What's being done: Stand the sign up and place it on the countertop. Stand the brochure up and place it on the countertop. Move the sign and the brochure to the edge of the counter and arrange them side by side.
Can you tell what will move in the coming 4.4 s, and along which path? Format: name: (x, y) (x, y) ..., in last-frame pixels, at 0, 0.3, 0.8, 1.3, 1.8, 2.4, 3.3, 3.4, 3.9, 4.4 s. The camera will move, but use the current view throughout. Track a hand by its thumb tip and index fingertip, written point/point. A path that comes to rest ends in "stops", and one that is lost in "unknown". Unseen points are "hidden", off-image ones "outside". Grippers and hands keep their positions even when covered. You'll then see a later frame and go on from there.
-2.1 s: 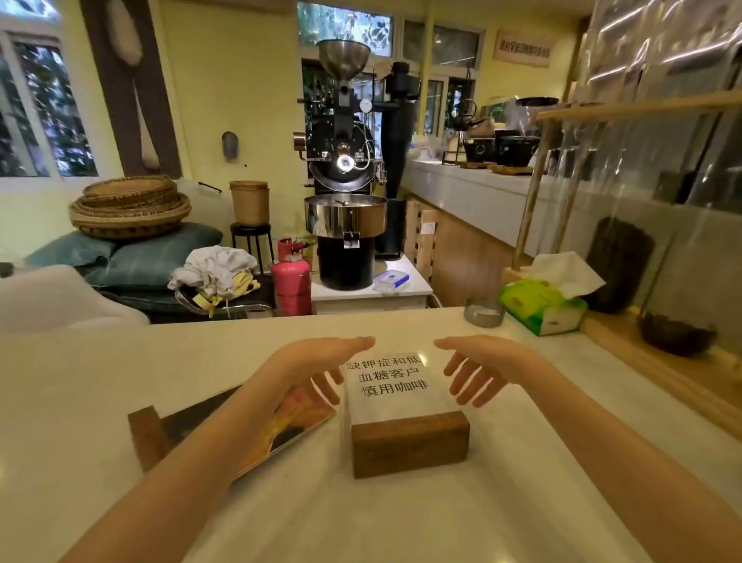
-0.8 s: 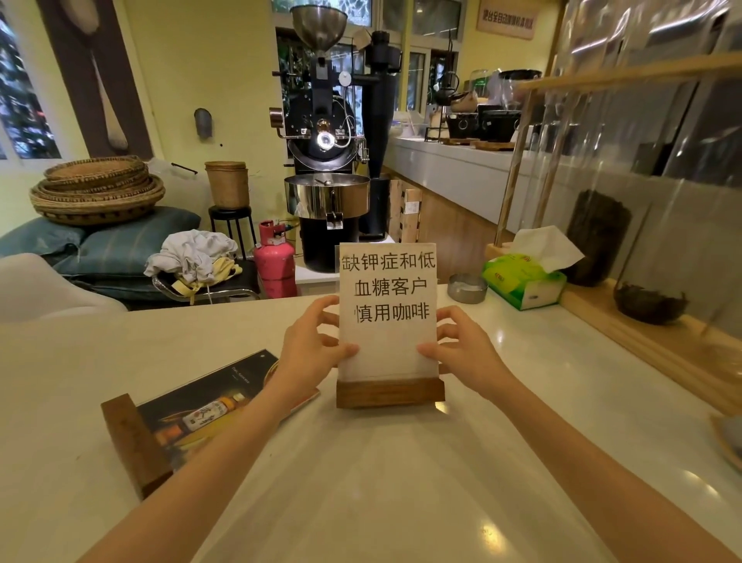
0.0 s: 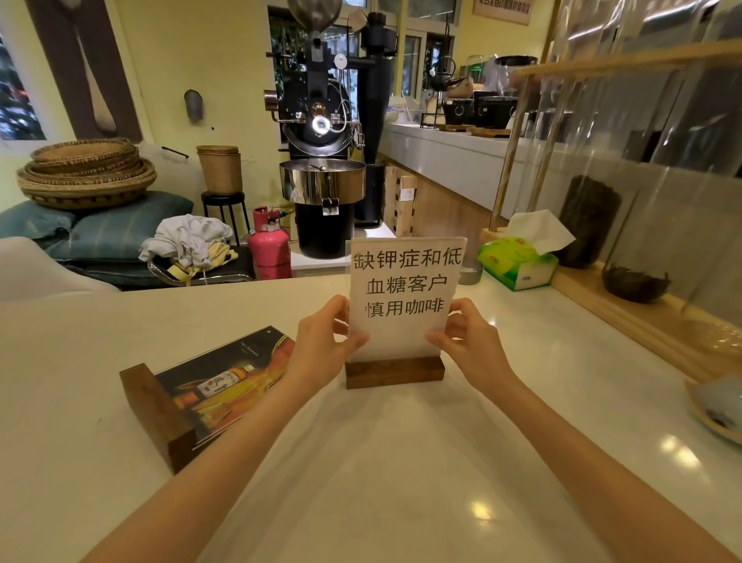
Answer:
white text sign with wooden base: (401, 313) (401, 312) (401, 312) (401, 312) (401, 312) (401, 312) (401, 312) (401, 312) (402, 313) (455, 311)
black and orange brochure with wooden base: (213, 390) (213, 390) (213, 390) (219, 388) (233, 341) (260, 322) (263, 325) (261, 326) (260, 326) (324, 301)
left hand: (368, 331)/(359, 318) (350, 330)/(347, 307) (228, 335)/(226, 327) (214, 367)/(218, 357) (222, 329)/(230, 308) (251, 320)/(251, 288) (264, 352)/(237, 291) (267, 352)/(231, 281) (276, 357)/(228, 275) (332, 334)/(289, 261)
right hand: (426, 330)/(438, 309) (428, 323)/(448, 301) (270, 372)/(269, 403) (229, 409)/(239, 406) (255, 366)/(269, 351) (290, 355)/(296, 332) (406, 328)/(412, 319) (433, 312)/(451, 296) (415, 336)/(419, 305) (471, 335)/(468, 305)

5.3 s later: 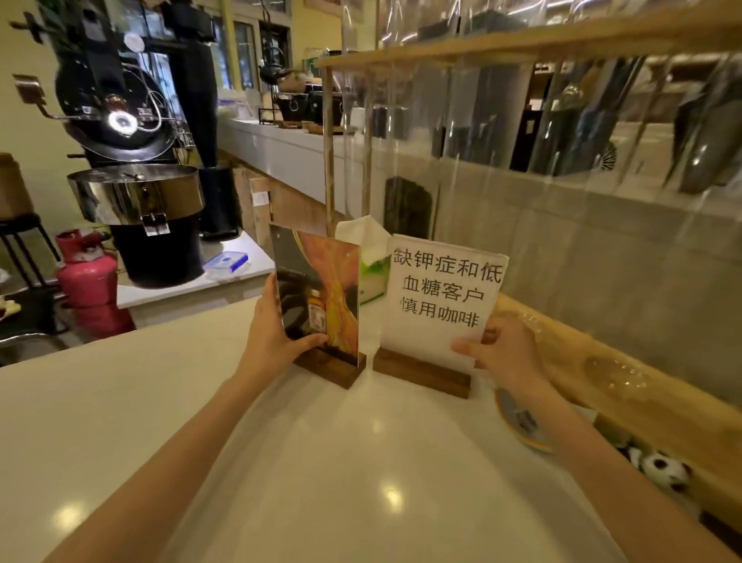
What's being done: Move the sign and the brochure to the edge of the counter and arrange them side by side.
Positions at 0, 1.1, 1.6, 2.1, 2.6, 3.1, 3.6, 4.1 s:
white text sign with wooden base: (438, 317) (488, 314) stops
black and orange brochure with wooden base: (319, 304) (402, 276) (414, 273) (415, 274) (419, 270) stops
left hand: (330, 338)/(283, 271) (411, 316)/(380, 250) (423, 314)/(391, 244) (421, 312)/(392, 254) (441, 335)/(437, 322) (433, 338)/(432, 324) (417, 319)/(417, 319) (413, 320)/(401, 306)
right hand: (452, 345)/(455, 324) (499, 339)/(513, 320) (499, 341)/(510, 326) (499, 341)/(512, 318) (491, 246)/(500, 218) (490, 245)/(490, 245) (460, 208)/(469, 225) (435, 214)/(435, 220)

